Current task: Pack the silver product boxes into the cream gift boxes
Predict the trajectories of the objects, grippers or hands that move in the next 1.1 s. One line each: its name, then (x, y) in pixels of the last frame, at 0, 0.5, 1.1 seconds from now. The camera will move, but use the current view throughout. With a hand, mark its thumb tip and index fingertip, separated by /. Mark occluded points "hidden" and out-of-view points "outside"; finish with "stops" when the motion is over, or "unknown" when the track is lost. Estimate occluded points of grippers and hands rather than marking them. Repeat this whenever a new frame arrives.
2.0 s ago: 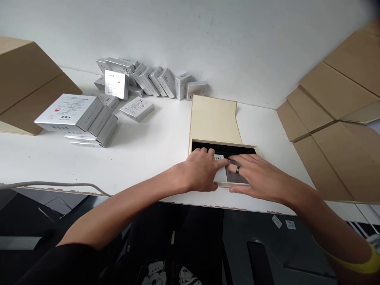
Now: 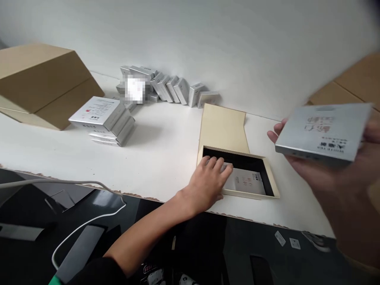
silver product box: (324, 133) (264, 166) (249, 177)
right hand: (339, 122)/(304, 103) (269, 168)/(251, 156) (246, 203)/(232, 162)

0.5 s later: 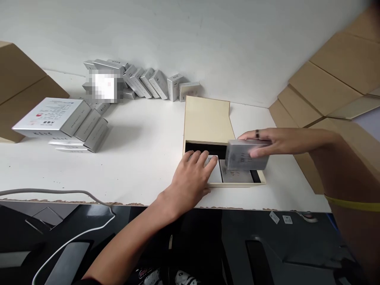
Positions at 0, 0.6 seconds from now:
silver product box: (247, 155) (235, 169)
right hand: (251, 157)/(234, 146) (233, 195)/(218, 155)

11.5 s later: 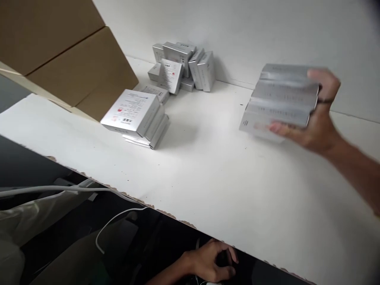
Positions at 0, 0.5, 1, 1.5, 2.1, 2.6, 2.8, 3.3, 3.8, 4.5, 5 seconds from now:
bunch of four silver product boxes: (280, 101) (281, 155) (299, 209) (329, 255) (321, 240) (328, 242) (328, 241) (317, 235) (331, 247) (330, 260) (326, 270)
left hand: (231, 279)/(237, 267) outside (274, 257)/(287, 239) (291, 283)/(314, 214) (300, 276)/(307, 227) (299, 275)/(305, 225) (296, 271)/(307, 225) (293, 266)/(304, 226) outside/(308, 225) outside/(314, 238) outside/(319, 222)
right hand: (261, 132)/(299, 79) (266, 184)/(299, 146) (288, 234)/(355, 212) (300, 259)/outside outside/(365, 231) outside/(355, 242) outside outside outside/(379, 224) outside outside/(356, 242)

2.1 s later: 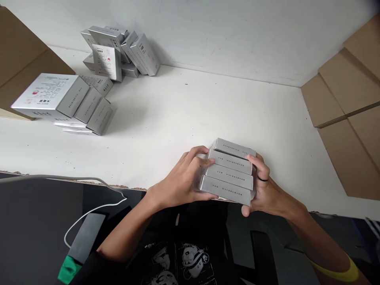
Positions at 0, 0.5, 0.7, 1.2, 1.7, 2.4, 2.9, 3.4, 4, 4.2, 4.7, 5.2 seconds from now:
bunch of four silver product boxes: (229, 170) (231, 169) (231, 169) (230, 169) (230, 171) (232, 180) (232, 189) (229, 187) (230, 184) stops
left hand: (218, 200)/(216, 163) (218, 199)/(214, 162) (217, 198)/(215, 161) (215, 195)/(214, 162) (219, 205)/(216, 161) (226, 214)/(217, 167) (222, 229)/(226, 158) (212, 223)/(223, 160) (215, 217)/(212, 145) (216, 218)/(211, 144) (213, 217)/(208, 145) (209, 214)/(210, 143)
right hand: (238, 218)/(250, 154) (277, 190)/(260, 169) (267, 182)/(264, 141) (284, 188)/(272, 162) (279, 194)/(255, 147) (224, 213)/(257, 162) (227, 221)/(248, 164) unknown

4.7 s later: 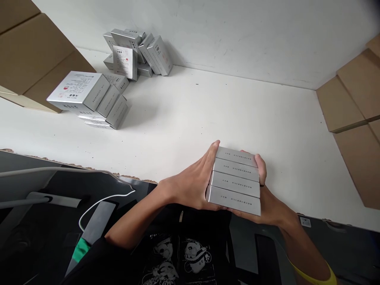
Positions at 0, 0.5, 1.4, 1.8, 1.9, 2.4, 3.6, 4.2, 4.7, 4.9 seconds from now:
bunch of four silver product boxes: (235, 180) (236, 181) (241, 179) (243, 181) (242, 181) (235, 176) (240, 151) (186, 82) (177, 90) (177, 90)
left hand: (219, 212)/(218, 141) (214, 209)/(219, 140) (219, 211)/(219, 139) (219, 215)/(217, 140) (217, 212)/(218, 140) (217, 198)/(221, 144) (215, 193)/(212, 149) (204, 193)/(203, 164) stops
right hand: (228, 208)/(262, 155) (231, 207)/(261, 156) (242, 205)/(250, 165) (251, 214)/(271, 146) (248, 211)/(267, 147) (234, 205)/(253, 149) (246, 174)/(238, 122) (189, 107)/(178, 75) (176, 115)/(189, 75) (173, 127)/(184, 91)

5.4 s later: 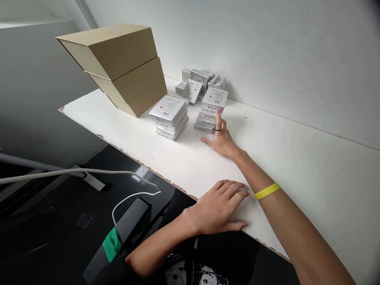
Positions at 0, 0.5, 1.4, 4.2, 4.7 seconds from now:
bunch of four silver product boxes: (211, 111) (206, 109) (201, 110) (212, 108) (212, 108)
left hand: (252, 230)/(250, 196) (251, 230)/(249, 196) (253, 235)/(248, 194) (259, 211)/(253, 199) (258, 222)/(259, 220)
right hand: (204, 139)/(216, 112) (204, 136)/(210, 115) (201, 118)/(217, 84) (328, 260)/(359, 270) (321, 247)/(356, 256)

